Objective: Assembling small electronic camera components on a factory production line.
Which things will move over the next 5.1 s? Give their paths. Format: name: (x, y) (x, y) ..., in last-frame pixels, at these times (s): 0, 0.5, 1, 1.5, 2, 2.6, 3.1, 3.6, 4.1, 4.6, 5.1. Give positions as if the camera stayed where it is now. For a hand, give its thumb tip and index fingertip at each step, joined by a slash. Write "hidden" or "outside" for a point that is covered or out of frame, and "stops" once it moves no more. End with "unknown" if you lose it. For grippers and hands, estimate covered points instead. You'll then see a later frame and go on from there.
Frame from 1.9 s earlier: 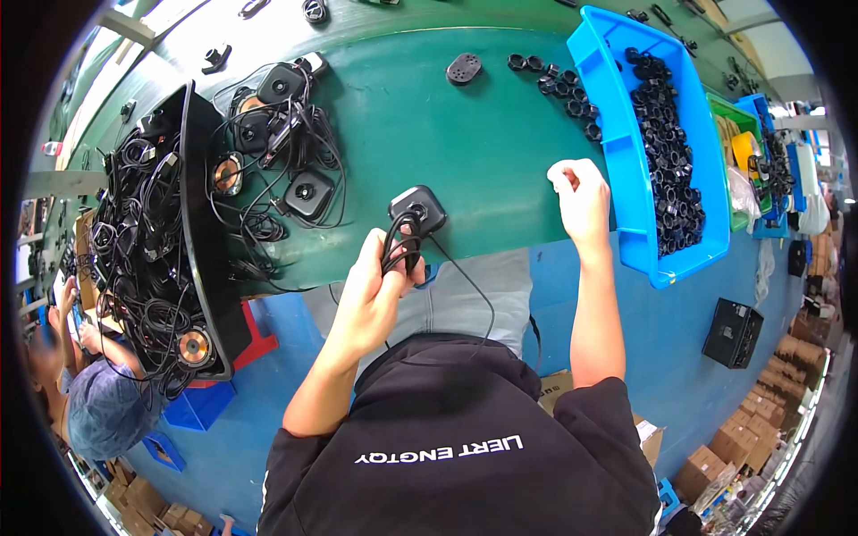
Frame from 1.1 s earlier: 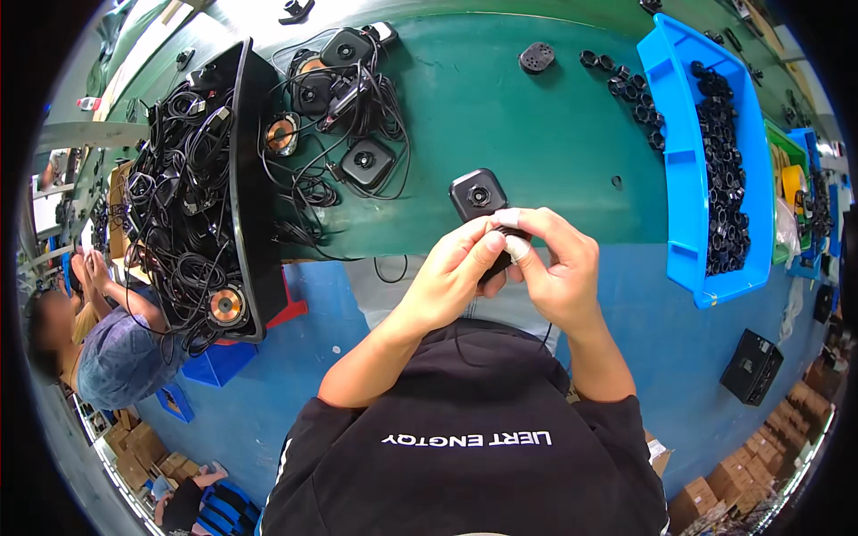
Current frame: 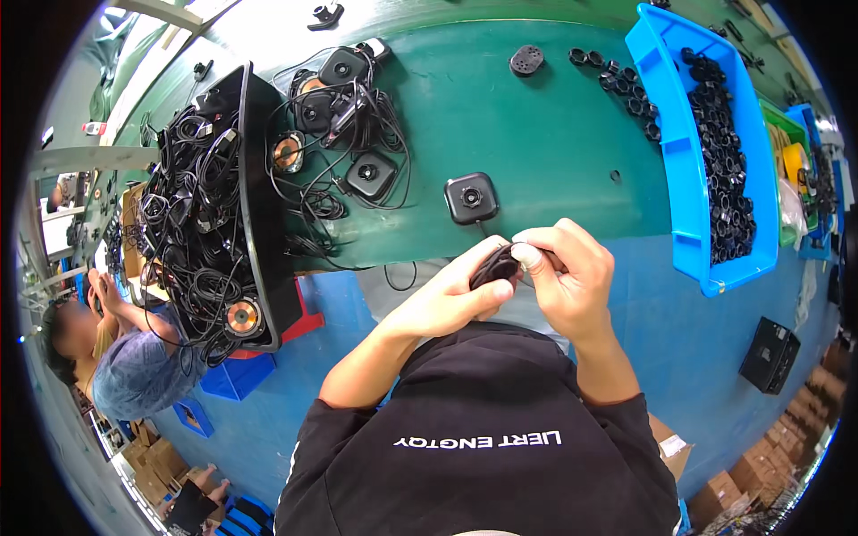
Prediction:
black square device with coiled cable: (479, 221) (464, 206) (459, 232) (481, 241) (472, 232) (474, 225) (505, 273) (494, 237) (488, 240) (510, 259) (519, 283)
small black rubber band: (615, 176) (615, 176) (615, 176) (615, 176) (615, 176) (615, 176) (615, 176) (585, 206) (543, 245) (561, 251) (516, 265)
left hand: (509, 274)/(518, 273) (448, 200)/(474, 200) (461, 201)/(454, 191) (497, 268)/(501, 267) (484, 233)/(494, 251) (470, 197)/(484, 231) (523, 291)/(509, 293) (529, 246)/(527, 238) (524, 246)/(521, 245) (525, 282)/(523, 280) (519, 302)/(537, 266)
right hand: (522, 253)/(517, 242) (500, 266)/(492, 226) (493, 287)/(484, 268) (524, 242)/(521, 228) (524, 242)/(521, 220) (526, 248)/(524, 219) (545, 259)/(534, 247) (592, 207)/(592, 212) (551, 252)/(553, 246) (562, 278)/(578, 236) (527, 304)/(514, 224)

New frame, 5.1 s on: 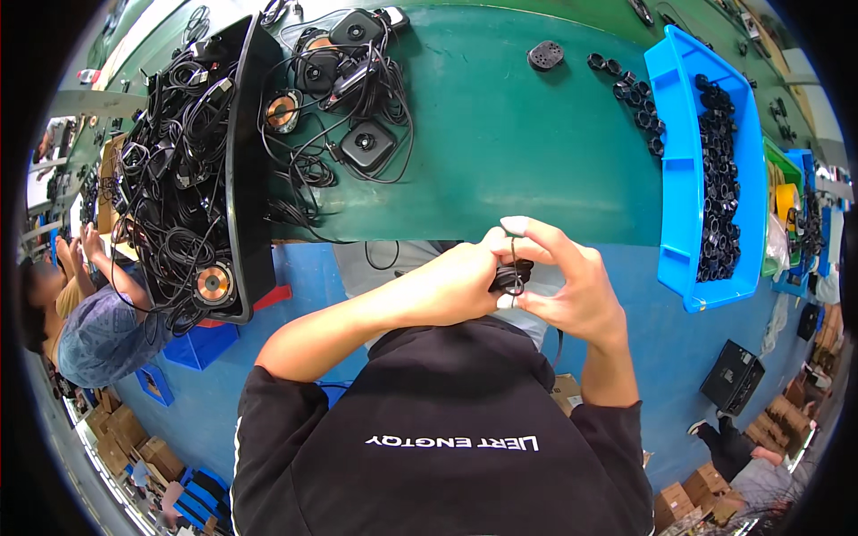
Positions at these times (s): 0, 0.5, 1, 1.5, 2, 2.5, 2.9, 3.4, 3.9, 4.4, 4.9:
black square device with coiled cable: (509, 276) (532, 279) (500, 239) (406, 224) (413, 239) (435, 263) (350, 258) (286, 281) (515, 195) (487, 214) (499, 231)
left hand: (505, 295)/(529, 261) (515, 299)/(545, 266) (505, 271)/(508, 253) (425, 247)/(420, 230) (426, 258)/(428, 232) (437, 283)/(456, 249) (368, 248)/(355, 238) (278, 267)/(267, 260) (439, 102)/(436, 107) (405, 125)/(403, 130) (401, 135)/(399, 148)
right hand: (516, 298)/(517, 215) (525, 297)/(519, 218) (564, 240)/(572, 189) (640, 229)/(640, 212) (540, 251)/(546, 219) (447, 266)/(444, 243) (518, 241)/(515, 220) (640, 223)/(644, 210) (521, 232)/(521, 182) (495, 238)/(498, 197) (497, 260)/(505, 218)

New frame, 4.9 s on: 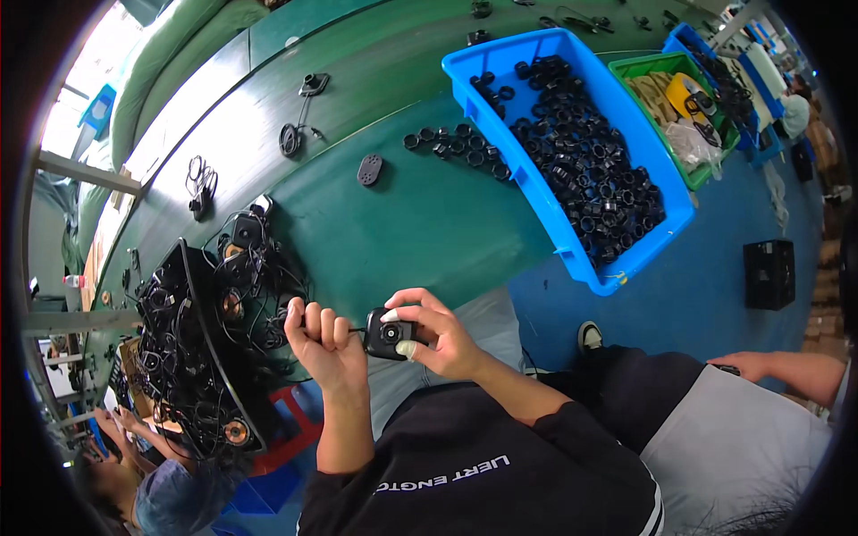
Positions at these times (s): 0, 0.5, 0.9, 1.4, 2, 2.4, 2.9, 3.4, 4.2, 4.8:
black square device with coiled cable: (387, 334) (458, 234) (389, 278) (267, 377) (45, 279) (40, 243) hidden hidden hidden hidden
left hand: (291, 306)/(293, 315) (397, 190)/(398, 198) (336, 250)/(334, 254) (231, 337)/(226, 346) unknown
right hand: (403, 352)/(385, 323) (478, 251)/(472, 220) (484, 239)/(477, 217) (466, 208)/(457, 193) unknown

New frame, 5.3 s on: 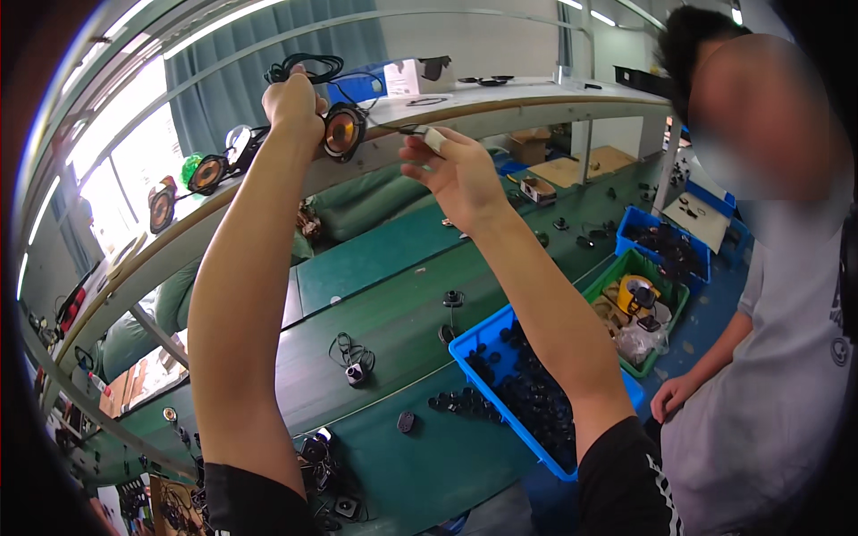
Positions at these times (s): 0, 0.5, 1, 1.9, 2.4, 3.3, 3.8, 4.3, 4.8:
black square device with coiled cable: (342, 131) (335, 134) (345, 171) (377, 492) (381, 516) (404, 525) (408, 525) (406, 527) (427, 534)
loose black cable bundle: (308, 68) (330, 83) hidden hidden hidden hidden hidden hidden hidden
small black rubber band: hidden hidden hidden (411, 475) (420, 509) (437, 520) stops
left hand: (296, 70)/(307, 82) (317, 71)/(317, 90) (364, 66)/(347, 70) (411, 484)/(410, 477) (409, 514)/(410, 510) (428, 524)/(428, 524) (430, 525)/(430, 525) (430, 527)/(430, 527) outside/(440, 534)
right hand: (432, 133)/(416, 131) (423, 123)/(420, 122) (427, 99)/(429, 102) (413, 481)/(418, 474) (422, 510)/(427, 506) (444, 517)/(446, 513) (451, 523)/(454, 509) (457, 527)/(459, 508) (445, 533)/(441, 491)

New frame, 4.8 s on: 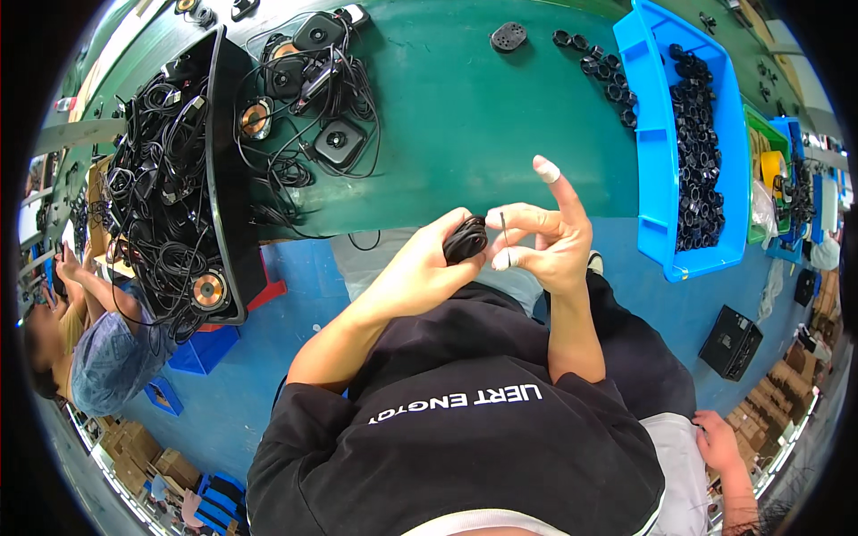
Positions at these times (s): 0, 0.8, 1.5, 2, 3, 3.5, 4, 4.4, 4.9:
black square device with coiled cable: (464, 241) (478, 236) (467, 233) outside outside stops
black square device with USB cable: (319, 35) (319, 35) (319, 35) (319, 35) (319, 35) (326, 30) (383, 11) (402, 31) outside
black square device with loose cable: (339, 142) (339, 142) (339, 142) (343, 140) (350, 137) (357, 138) (348, 128) (358, 140) (358, 140)
black square device with tangled cable: (284, 78) (284, 78) (284, 78) (284, 78) (284, 78) (284, 78) (324, 48) (344, 65) (289, 84)
left hand: (479, 261)/(479, 248) (481, 259)/(498, 202) (430, 152)/(452, 134) (402, 18)/outside (358, 163)/(349, 125) (368, 192)/(355, 147) (345, 127)/(322, 78) (354, 64)/(345, 25) (293, 76)/(273, 55)
right hand: (499, 257)/(528, 175) (468, 260)/(465, 182) (461, 268)/(466, 206) outside (394, 92)/(380, 61) (354, 28)/(320, 13) (384, 47)/outside (409, 72)/(385, 36) outside

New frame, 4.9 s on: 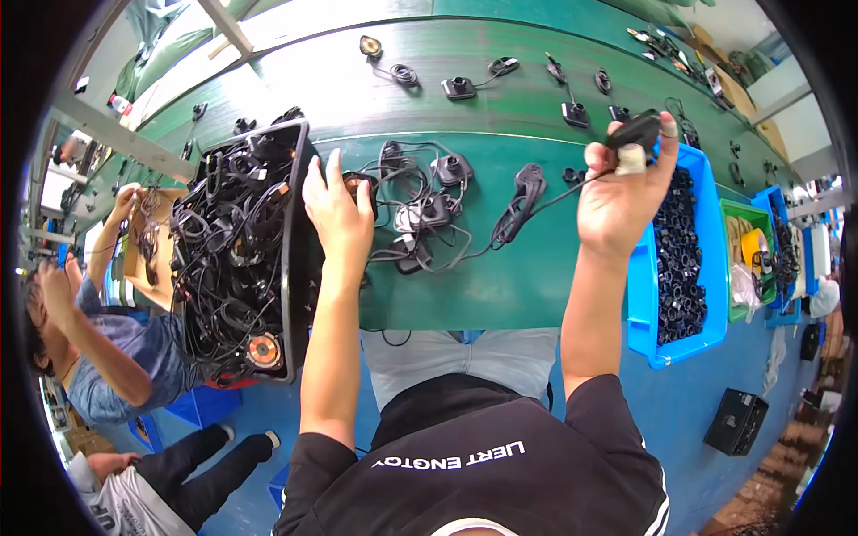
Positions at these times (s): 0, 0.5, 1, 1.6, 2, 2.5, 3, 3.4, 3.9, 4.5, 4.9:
black square device with USB cable: (634, 134) (711, 213) (609, 230) (561, 271) (527, 290) (561, 274) (513, 269) (457, 330) (455, 348) (476, 369) (477, 375)
black square device with tangled cable: (359, 192) (371, 209) (371, 209) (371, 209) (371, 209) (371, 209) (371, 209) (371, 209) hidden hidden hidden
left hand: (365, 186)/(353, 164) (480, 285)/(492, 255) (535, 303)/(530, 284) (498, 288)/(505, 279) (473, 291)/(484, 269) (527, 312)/(546, 271) (527, 281)/(510, 244) (477, 345)/(468, 313) (463, 361)/(459, 334) (471, 370)/(471, 348) (476, 382)/(474, 355)
right hand: (612, 146)/(653, 114) (702, 214)/(727, 189) (613, 240)/(627, 208) (555, 267)/(560, 231) (537, 270)/(522, 248) (560, 292)/(560, 275) (536, 299)/(538, 280) (498, 337)/(497, 329) (490, 361)/(493, 358) (496, 395)/(502, 397) (496, 392)/(503, 391)

